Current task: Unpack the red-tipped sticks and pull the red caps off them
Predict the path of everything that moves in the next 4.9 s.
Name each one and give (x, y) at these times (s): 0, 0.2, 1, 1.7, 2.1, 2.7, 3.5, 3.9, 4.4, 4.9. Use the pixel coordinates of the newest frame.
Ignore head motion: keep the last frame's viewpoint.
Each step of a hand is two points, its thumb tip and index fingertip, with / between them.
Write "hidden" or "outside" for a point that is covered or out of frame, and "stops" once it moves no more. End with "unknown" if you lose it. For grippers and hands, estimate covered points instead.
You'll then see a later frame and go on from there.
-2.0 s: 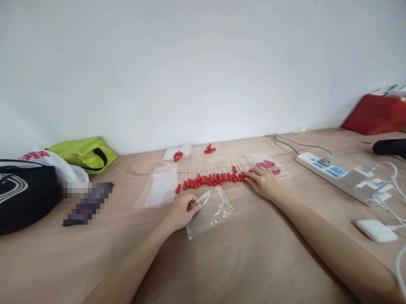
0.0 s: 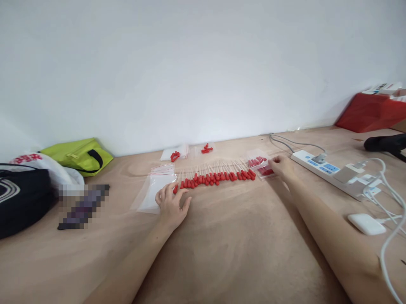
clear zip bag: (257, 161) (260, 153) (210, 210) (209, 212) (209, 215) (209, 214) (206, 215) (206, 217) (208, 211) (207, 210)
left hand: (188, 197)/(187, 192) (188, 196)/(187, 192) (215, 222)/(220, 206) (213, 207)/(220, 200) (219, 200)/(222, 203) (218, 198)/(219, 202) (219, 200)/(219, 203) (219, 201)/(218, 206) (207, 218)/(210, 199) (208, 221)/(211, 200)
right hand: (268, 160)/(270, 163) (276, 145)/(273, 145) (220, 198)/(220, 195) (219, 208)/(224, 193) (219, 208)/(223, 192) (222, 205)/(224, 197) (225, 205)/(221, 206) (225, 207)/(224, 209) (227, 205)/(224, 209) (223, 211)/(215, 202)

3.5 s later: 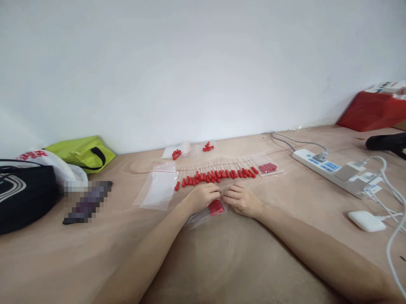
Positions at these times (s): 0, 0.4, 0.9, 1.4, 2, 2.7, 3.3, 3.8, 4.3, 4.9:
clear zip bag: (207, 211) (207, 213) (209, 207) stops
bunch of red-tipped clear sticks: hidden hidden (213, 212) (213, 210) (213, 206) (219, 201) (235, 186) (245, 164) (239, 168) (238, 169)
left hand: (220, 197)/(220, 200) (220, 198)/(219, 202) (208, 215)/(211, 196) (209, 217)/(212, 197) (209, 213)/(212, 195) (208, 212)/(211, 197) stops
right hand: (226, 201)/(221, 203) (226, 204)/(225, 206) (228, 202)/(225, 206) (223, 207)/(215, 199) (222, 209)/(217, 201) (227, 208)/(225, 198) (240, 182)/(240, 179) (243, 164)/(244, 162) (238, 172)/(235, 166) (222, 202)/(222, 198)

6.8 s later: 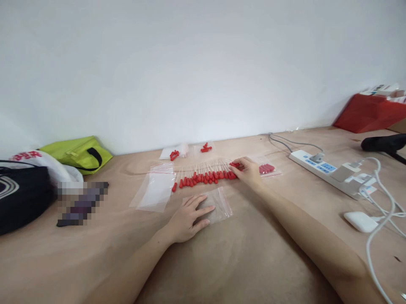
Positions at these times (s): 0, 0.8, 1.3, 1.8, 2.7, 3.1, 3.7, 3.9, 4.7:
clear zip bag: (209, 207) (208, 207) (206, 214) (158, 186) stops
clear zip bag: (266, 168) (261, 167) (263, 167) (263, 151) (216, 215) (216, 215) (216, 215) (218, 214) (208, 209)
bunch of red-tipped clear sticks: (266, 170) (264, 170) (263, 170) (263, 154) (218, 219) (218, 219) (218, 219) (221, 218) (213, 212)
bunch of red-tipped clear sticks: hidden hidden hidden (266, 150) (212, 209) (212, 209) (212, 209) (215, 206) (210, 203)
left hand: (208, 222)/(215, 209) (204, 201)/(203, 196) (206, 203)/(205, 204) (147, 184)/(143, 182) (169, 189)/(167, 184) (170, 187)/(169, 187) (179, 186)/(179, 180) (215, 214)/(217, 200) (213, 208)/(217, 198)
right hand: (232, 166)/(233, 164) (257, 160)/(257, 161) (262, 167)/(270, 167) (263, 148)/(267, 150) (231, 162)/(231, 161) (231, 161)/(233, 163) (225, 175)/(231, 179) (231, 189)/(239, 198) (221, 203)/(228, 193)

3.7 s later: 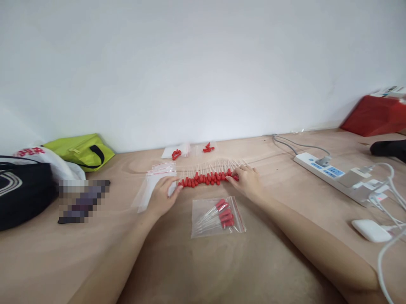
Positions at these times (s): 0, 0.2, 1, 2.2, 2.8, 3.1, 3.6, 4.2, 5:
clear zip bag: (218, 216) (220, 216) (209, 210) (208, 218) (205, 219) (205, 221) (209, 210) (211, 204) (211, 204)
bunch of red-tipped clear sticks: (219, 220) (222, 220) (214, 214) (210, 215) (209, 216) (212, 217) (213, 209) (213, 206) (214, 204)
bunch of red-tipped clear sticks: (214, 210) (217, 208) (212, 205) (210, 210) (209, 211) (209, 208) (210, 202) stops
left hand: (180, 186)/(181, 180) (217, 216)/(219, 202) (215, 210)/(219, 200) (219, 201)/(218, 204) (218, 201)/(219, 203) (222, 206)/(217, 211) (213, 205)/(217, 198) (208, 213)/(212, 197) (208, 213)/(212, 199)
right hand: (228, 177)/(234, 180) (233, 191)/(241, 200) (223, 205)/(230, 195) (224, 203)/(227, 200) (227, 208)/(222, 209) (227, 210)/(227, 213) (232, 208)/(229, 210) (223, 212)/(221, 203) (222, 215)/(222, 201)

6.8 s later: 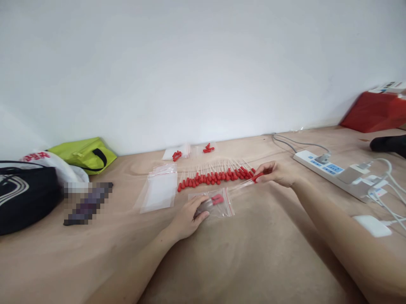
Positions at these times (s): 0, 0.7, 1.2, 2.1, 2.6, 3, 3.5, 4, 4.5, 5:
bunch of red-tipped clear sticks: (247, 182) (199, 186) (194, 182) (188, 177) (188, 178) (188, 178) (188, 178) (188, 178) (188, 178) hidden
bunch of red-tipped clear sticks: (213, 202) (211, 202) (211, 202) (211, 202) (213, 203) (216, 206) (225, 203) (241, 170) (212, 189) (198, 170)
left hand: (206, 212)/(210, 199) (206, 181)/(204, 183) unknown
right hand: (257, 182)/(255, 178) (226, 207)/(222, 195) (231, 197)/(230, 199) (231, 200)/(230, 203) (222, 205)/(222, 202) (224, 211)/(228, 203) (233, 208)/(233, 201) (252, 168)/(253, 166) (223, 210)/(217, 212) (225, 204)/(219, 198)

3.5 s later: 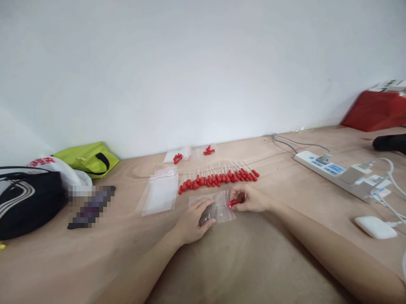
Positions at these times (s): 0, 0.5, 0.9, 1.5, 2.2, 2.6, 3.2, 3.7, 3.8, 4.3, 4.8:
clear zip bag: (212, 209) (213, 208) (211, 210) (211, 210) (211, 210) (211, 208) (213, 217) (162, 190) (162, 189) (157, 195) (157, 195)
bunch of red-tipped clear sticks: (226, 205) (241, 171) (213, 191) (200, 172) (193, 179) stops
left hand: (214, 220)/(216, 201) (214, 216)/(216, 207) (218, 188)/(220, 193) (210, 169)/(205, 170) (197, 175)/(192, 176) (207, 189)/(208, 190) (215, 204)/(212, 200) (151, 187)/(147, 188) (152, 187)/(144, 185) (198, 233)/(204, 212) (180, 194)/(180, 193)
right hand: (234, 210)/(234, 203) (252, 169)/(253, 167) (224, 212)/(219, 214) (226, 206)/(220, 200) (226, 207)/(220, 205) (227, 198)/(227, 197) (227, 203)/(224, 192) (227, 200)/(225, 194) (227, 201)/(225, 197) (228, 216)/(221, 198) (228, 214)/(222, 198)

